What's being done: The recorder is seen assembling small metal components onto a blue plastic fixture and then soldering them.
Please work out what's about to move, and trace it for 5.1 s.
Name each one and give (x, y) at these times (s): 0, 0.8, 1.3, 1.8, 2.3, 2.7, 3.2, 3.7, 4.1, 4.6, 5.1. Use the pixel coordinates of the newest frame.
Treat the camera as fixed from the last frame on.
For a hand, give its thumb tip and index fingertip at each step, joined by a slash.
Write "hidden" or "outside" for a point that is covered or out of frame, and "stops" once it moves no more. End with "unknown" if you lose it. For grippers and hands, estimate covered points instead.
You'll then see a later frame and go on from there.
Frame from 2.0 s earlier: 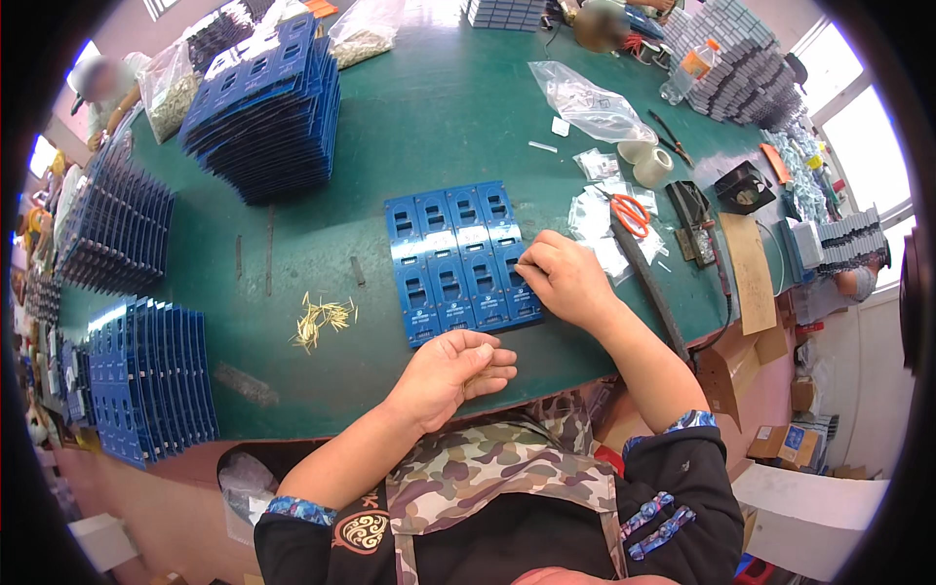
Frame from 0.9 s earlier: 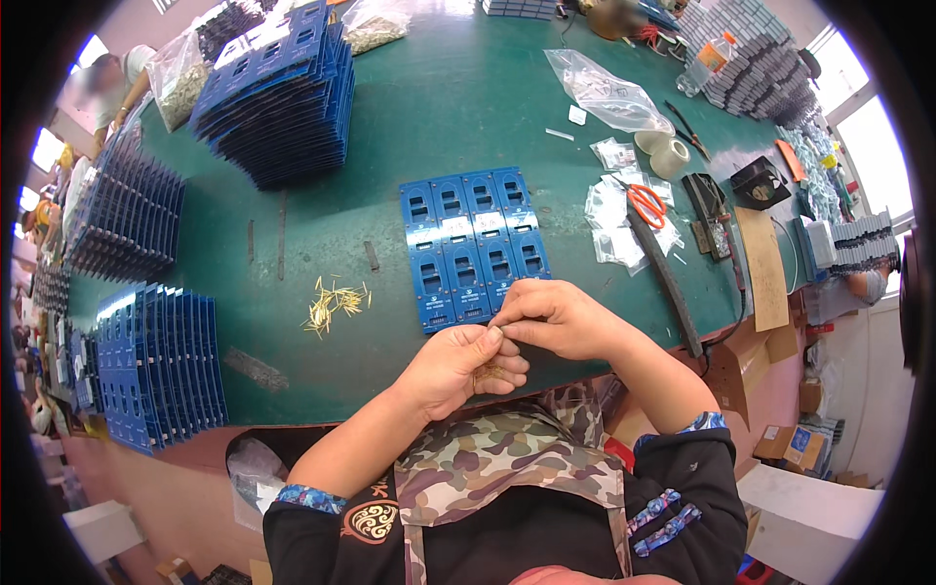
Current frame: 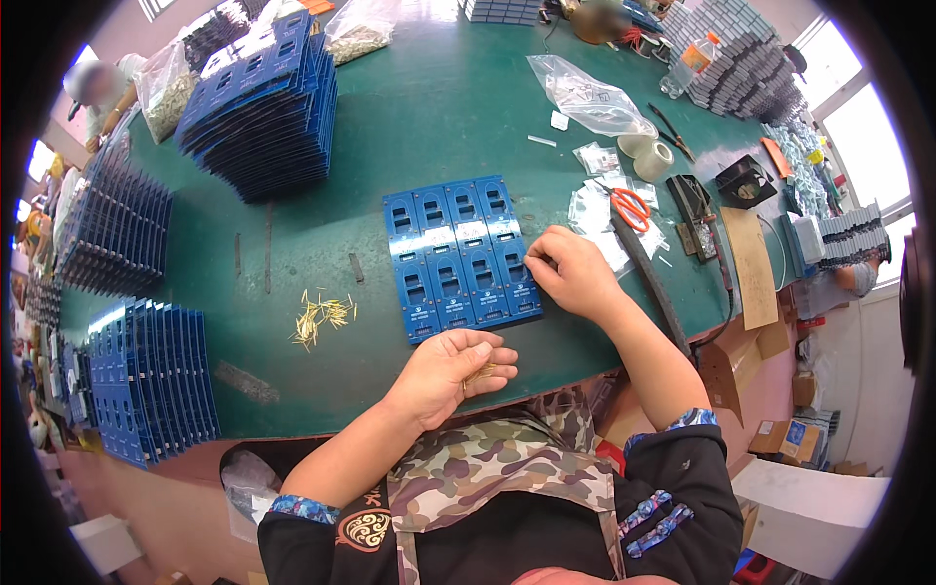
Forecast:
handful of brass pins: (484, 371) (471, 362) (478, 349) (479, 371) (480, 379) (348, 308) hidden hidden hidden hidden hidden
left hand: (488, 344)/(500, 343) (471, 329)/(486, 327) (456, 316)/(483, 313) (481, 326)/(493, 339) (488, 343)/(498, 349) (329, 270)/(336, 277) (332, 291)/(327, 290) (351, 313)/(342, 289) (378, 335)/(361, 294) (321, 317)/(315, 304) (318, 323)/(317, 319)
right hand: (532, 262)/(536, 261) (522, 299)/(524, 285) (497, 386)/(485, 378) (505, 336)/(508, 332) (523, 349)/(508, 336) (531, 248)/(530, 247) (524, 256)/(524, 254) (536, 266)/(529, 252) (533, 276)/(529, 260) unknown

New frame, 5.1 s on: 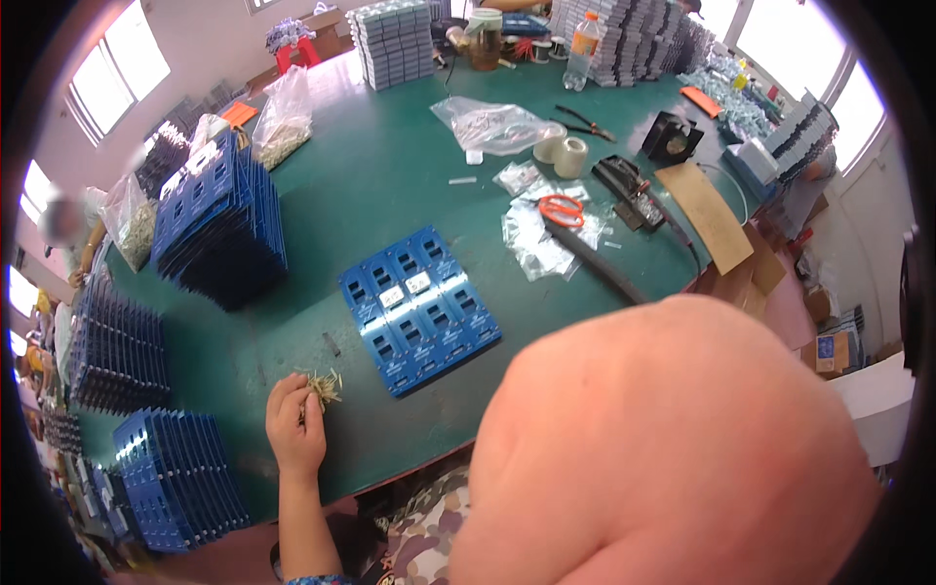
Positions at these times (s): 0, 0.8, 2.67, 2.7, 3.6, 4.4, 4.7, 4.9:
blue circuit board panel: (196, 196) (196, 196) (311, 158) (345, 179) (420, 299) stops
left hand: (310, 398)/(308, 394) (314, 389)/(311, 384) (258, 263)/(258, 270) (301, 287)/(298, 293) (410, 380)/(384, 368) (432, 352)/(378, 307) (430, 352)/(375, 308) (419, 360)/(368, 317)
right hand: (660, 450)/(674, 489) (501, 516)/(479, 552) (510, 264)/(489, 241) (511, 252)/(485, 221) (477, 317)/(478, 273) (454, 326)/(452, 272) (457, 330)/(455, 278) (466, 324)/(465, 274)

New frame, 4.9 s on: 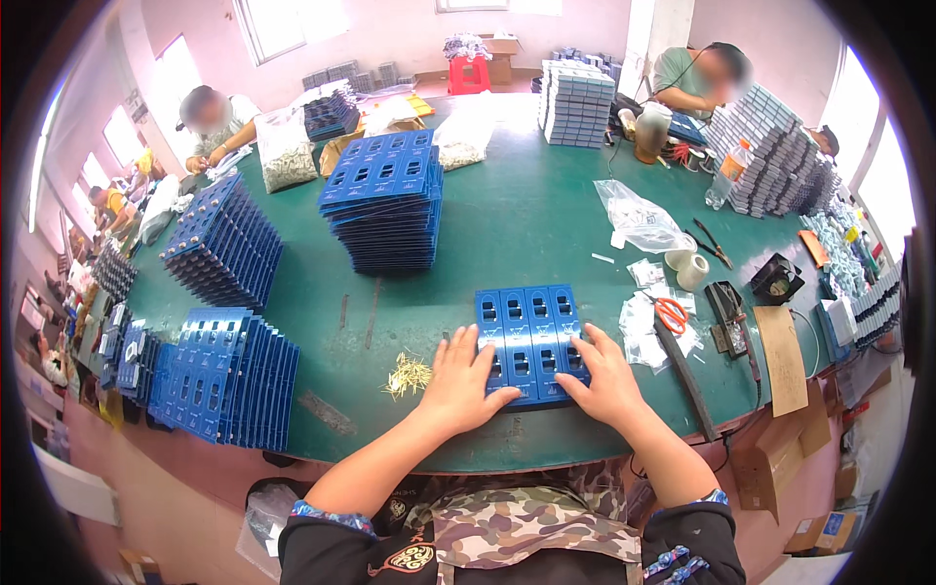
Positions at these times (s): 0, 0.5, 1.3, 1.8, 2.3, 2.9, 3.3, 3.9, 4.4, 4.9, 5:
blue circuit board panel: (529, 344) (533, 360) (539, 380) stops
thin solder wire: hidden hidden hidden hidden (509, 512) (516, 505) (537, 493) (569, 490) (561, 479) (581, 463) (597, 463)
left hand: (512, 392)/(485, 340) (503, 425)/(484, 381) (505, 441)/(491, 401) (540, 521)/(545, 496) (395, 504)/(395, 503) (419, 499)/(418, 498) (517, 493)/(515, 493) (558, 499)/(555, 493) (548, 484)/(547, 486) (567, 466)/(569, 466) (584, 468)/(585, 464)
right hand: (564, 380)/(579, 340) (569, 410)/(584, 377) (556, 509)/(557, 494) (539, 507)/(546, 501) (609, 534)/(607, 524) (603, 519)/(601, 515) (558, 503)/(565, 497) (577, 498)/(579, 494) (742, 368)/(748, 361) (737, 355)/(742, 352) (748, 365)/(752, 362)

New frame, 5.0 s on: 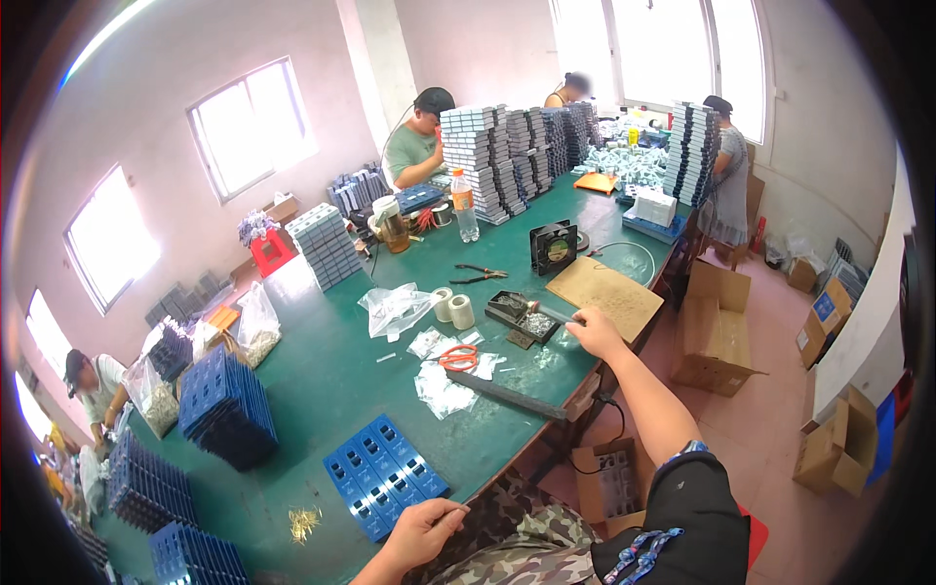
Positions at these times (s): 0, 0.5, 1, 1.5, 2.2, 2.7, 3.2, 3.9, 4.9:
gray soldering iron: (556, 314) (514, 456) (530, 461) (559, 358) (571, 333) (600, 376) (536, 400) (487, 435) (486, 438)
thin solder wire: (471, 505) (536, 456) (539, 461) (497, 494) (456, 527) (399, 507) (391, 482) (417, 469) (418, 469)
left hand: (460, 515)/(463, 512) (522, 461)/(537, 458) (522, 462)/(541, 463) (472, 495)/(488, 496) (427, 527)/(445, 529) (385, 527)/(392, 511) (381, 497)/(384, 490) (409, 484)/(408, 474) (411, 483)/(409, 474)
right hand: (568, 329)/(574, 322) (537, 482)/(539, 468) (543, 480)/(546, 438) (560, 363)/(558, 347) (579, 326)/(577, 334) (624, 370)/(617, 369) (548, 404)/(545, 392) (489, 437)/(491, 425) (489, 445)/(491, 432)

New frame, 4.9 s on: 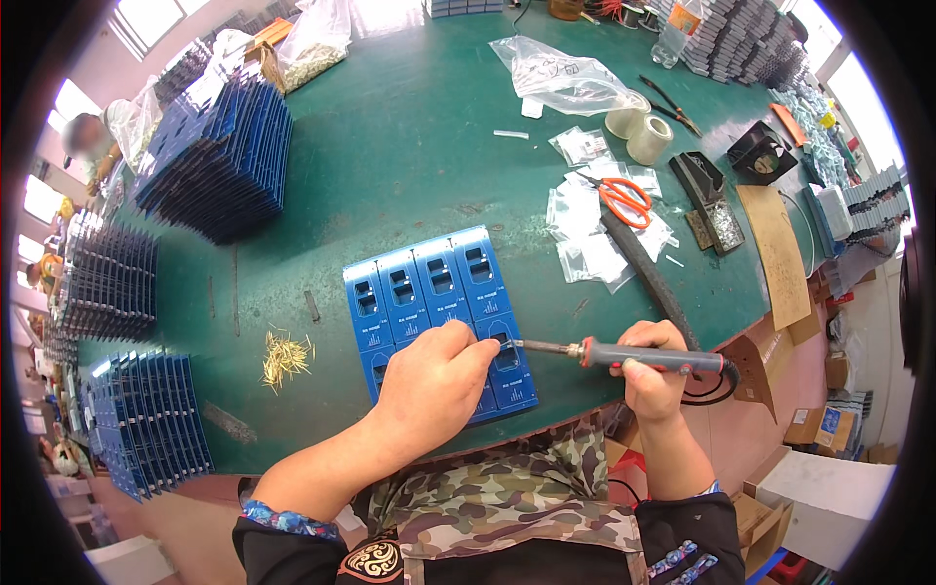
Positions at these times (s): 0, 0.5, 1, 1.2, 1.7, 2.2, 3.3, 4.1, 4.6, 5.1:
gray soldering iron: (622, 354) (740, 310) (729, 324) (727, 320) (763, 342) (761, 327) (649, 348) (622, 368) (625, 364) (619, 372)
thin solder wire: (505, 345) (494, 354) (484, 350) (482, 351) (461, 358) (464, 360) (484, 358) (503, 351) stops
left hand: (483, 361)/(489, 348) (472, 374)/(479, 360) (461, 369)/(467, 355) (460, 370)/(464, 356) (449, 376)/(441, 361) (441, 386)/(448, 368) (457, 373)/(465, 358) (477, 370)/(488, 356) stops
right hand: (619, 365)/(631, 348) (734, 314)/(743, 299) (722, 347)/(720, 328) (719, 338)/(721, 321) (767, 357)/(771, 335) (762, 338)/(764, 317) (652, 358)/(658, 337) (615, 378)/(624, 360) (620, 378)/(627, 359) (610, 382)/(618, 364)

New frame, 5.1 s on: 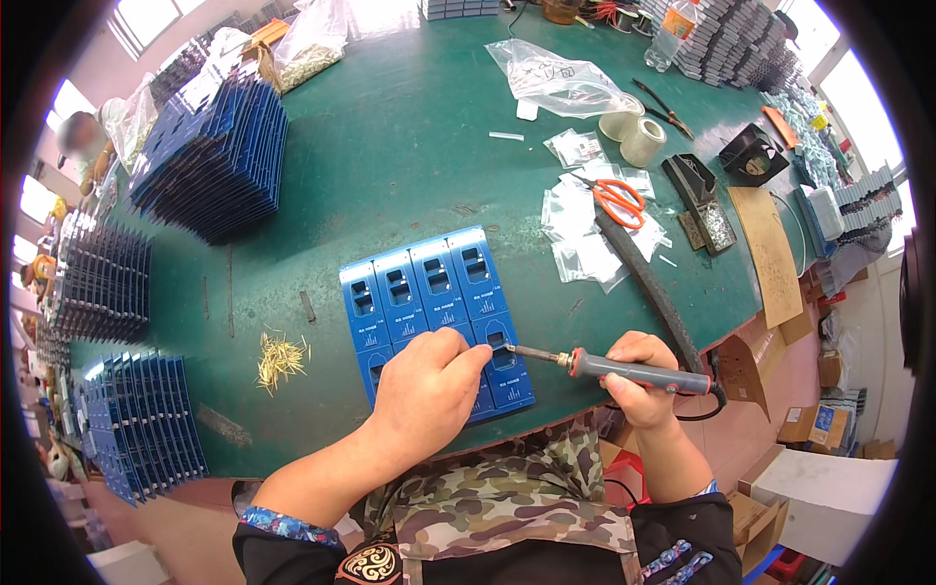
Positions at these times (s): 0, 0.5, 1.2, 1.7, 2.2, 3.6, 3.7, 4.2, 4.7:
gray soldering iron: (614, 369) (629, 369) (619, 374) (620, 375) (617, 376) (615, 366) (579, 392) (587, 365) (584, 361)
thin solder wire: (499, 348) (501, 355) (509, 362) (509, 363) (508, 364) (525, 400) (543, 423) (460, 372) (457, 355)
left hand: (475, 367)/(483, 354) (477, 377)/(487, 363) (486, 380)/(495, 368) (488, 381)/(497, 369) (488, 381)/(497, 369) (503, 414)/(510, 401) (527, 436)/(528, 424) (435, 390)/(440, 378) (432, 377)/(439, 362)
right hand: (605, 379)/(613, 361) (631, 375)/(638, 358) (618, 380)/(622, 367) (620, 383)/(625, 368) (617, 386)/(621, 369) (612, 396)/(617, 359) (566, 422)/(576, 377) (581, 389)/(577, 340) (577, 370)/(572, 352)

